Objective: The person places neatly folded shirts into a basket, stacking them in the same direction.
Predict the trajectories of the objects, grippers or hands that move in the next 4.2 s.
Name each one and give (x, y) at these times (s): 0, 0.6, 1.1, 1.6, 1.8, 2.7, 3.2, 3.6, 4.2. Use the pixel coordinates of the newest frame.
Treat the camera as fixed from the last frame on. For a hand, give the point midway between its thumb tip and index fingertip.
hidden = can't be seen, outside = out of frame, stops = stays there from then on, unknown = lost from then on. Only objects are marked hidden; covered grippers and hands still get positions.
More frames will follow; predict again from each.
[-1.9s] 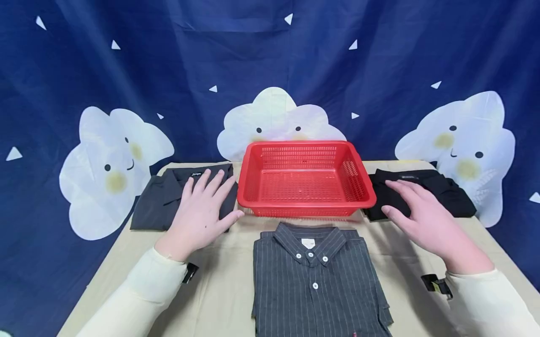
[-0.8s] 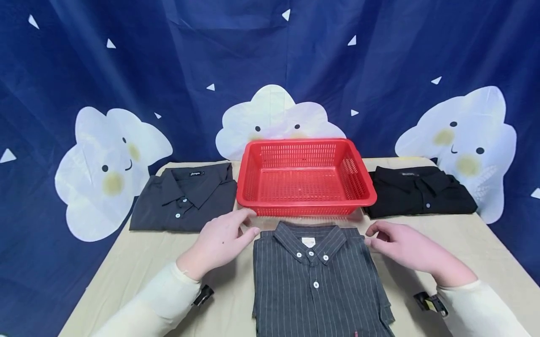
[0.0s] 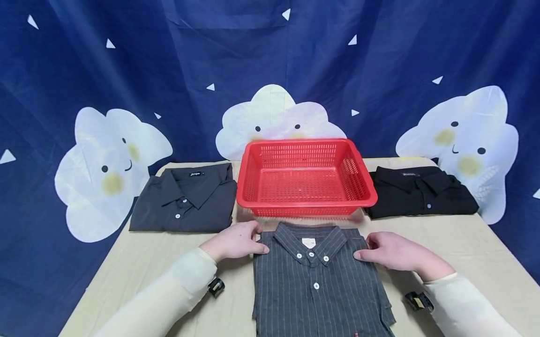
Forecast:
gray pinstriped folded shirt: (320, 286) (321, 285) (320, 286) (320, 289) (320, 289) (320, 290) (320, 281) (321, 275) (324, 267)
left hand: (263, 243) (265, 246) (263, 239) (265, 258) (264, 265) (274, 279) (272, 271) (268, 270) (266, 260)
right hand: (362, 257) (356, 259) (359, 258) (360, 257) (361, 259) (356, 257) (353, 252) (361, 245) (373, 236)

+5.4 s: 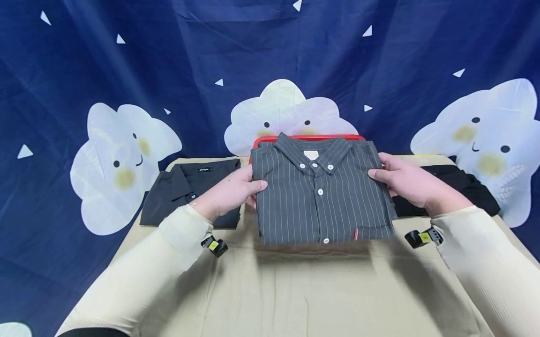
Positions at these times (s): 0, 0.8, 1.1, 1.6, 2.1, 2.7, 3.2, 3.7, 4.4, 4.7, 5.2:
gray pinstriped folded shirt: (321, 191) (318, 158) (318, 161) (316, 169) (315, 173) (314, 177) (312, 177) stops
left hand: (268, 179) (272, 142) (274, 145) (276, 153) (276, 163) (276, 167) (282, 164) (283, 183) (275, 183) (274, 187) (278, 167)
right hand: (366, 169) (357, 137) (356, 140) (351, 147) (352, 155) (349, 158) (340, 167) (337, 180) (341, 176) (344, 179) (339, 167)

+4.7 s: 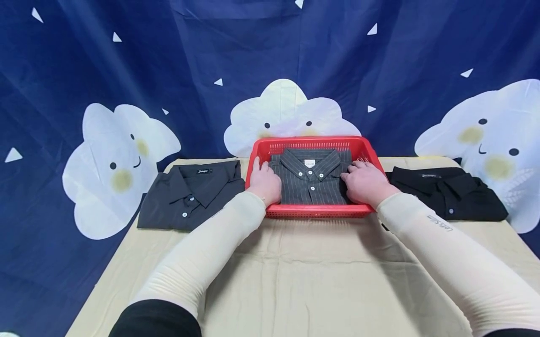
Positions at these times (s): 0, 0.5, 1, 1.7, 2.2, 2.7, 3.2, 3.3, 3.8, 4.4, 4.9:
plain charcoal folded shirt: (191, 197) (191, 197) (191, 197) (191, 197) (191, 197) (187, 205) stops
left hand: (275, 189) (279, 169) (253, 176) (197, 184) (168, 185) (153, 190) (149, 190) (149, 190) (151, 187) (154, 188) (156, 188)
right hand: (347, 182) (342, 170) (315, 182) (262, 231) (237, 229) (232, 213) (232, 204) (233, 202) (232, 197) (217, 194) (220, 188)

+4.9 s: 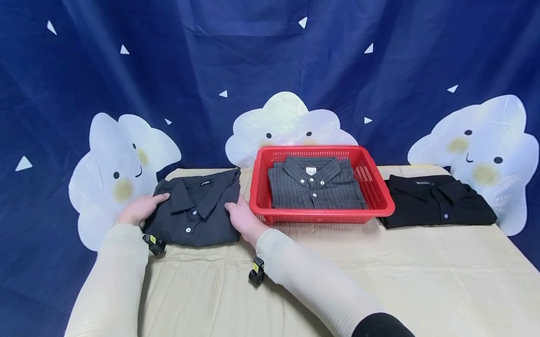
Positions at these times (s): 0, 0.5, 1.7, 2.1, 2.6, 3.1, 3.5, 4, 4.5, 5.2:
plain charcoal folded shirt: (195, 211) (188, 216) (208, 198) (234, 189) (267, 173) (293, 168) (310, 168) (314, 176) (314, 181) (314, 184)
left hand: (159, 196) (163, 196) (176, 166) (195, 158) (221, 151) (249, 151) (266, 156) (275, 165) (276, 176) (276, 184)
right hand: (224, 196) (217, 200) (246, 186) (274, 180) (314, 164) (340, 160) (353, 158) (355, 166) (355, 171) (351, 175)

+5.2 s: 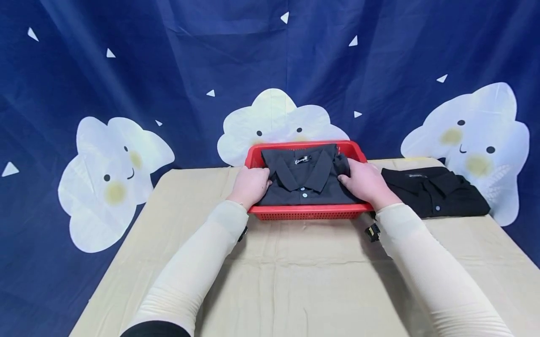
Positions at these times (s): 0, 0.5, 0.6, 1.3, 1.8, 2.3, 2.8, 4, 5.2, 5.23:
left hand: (266, 182) (265, 187) (265, 187) (264, 179) (264, 178) (260, 184) (265, 173) (324, 184) (415, 228) (414, 227)
right hand: (341, 171) (340, 171) (340, 173) (338, 171) (342, 178) (342, 178) (342, 170) (367, 153) (468, 170) (468, 170)

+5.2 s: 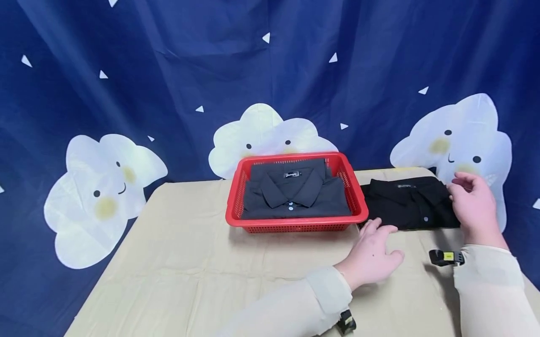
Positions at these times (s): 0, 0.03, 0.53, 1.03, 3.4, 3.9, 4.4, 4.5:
black folded shirt: (416, 204) (416, 204) (416, 204) (417, 204) (432, 198) (446, 192) (434, 177) (429, 175)
left hand: (400, 239) (399, 238) (380, 220) (372, 213) (377, 202) (392, 189) (367, 170) (359, 168)
right hand: (452, 179) (452, 179) (472, 193) (470, 205) unknown

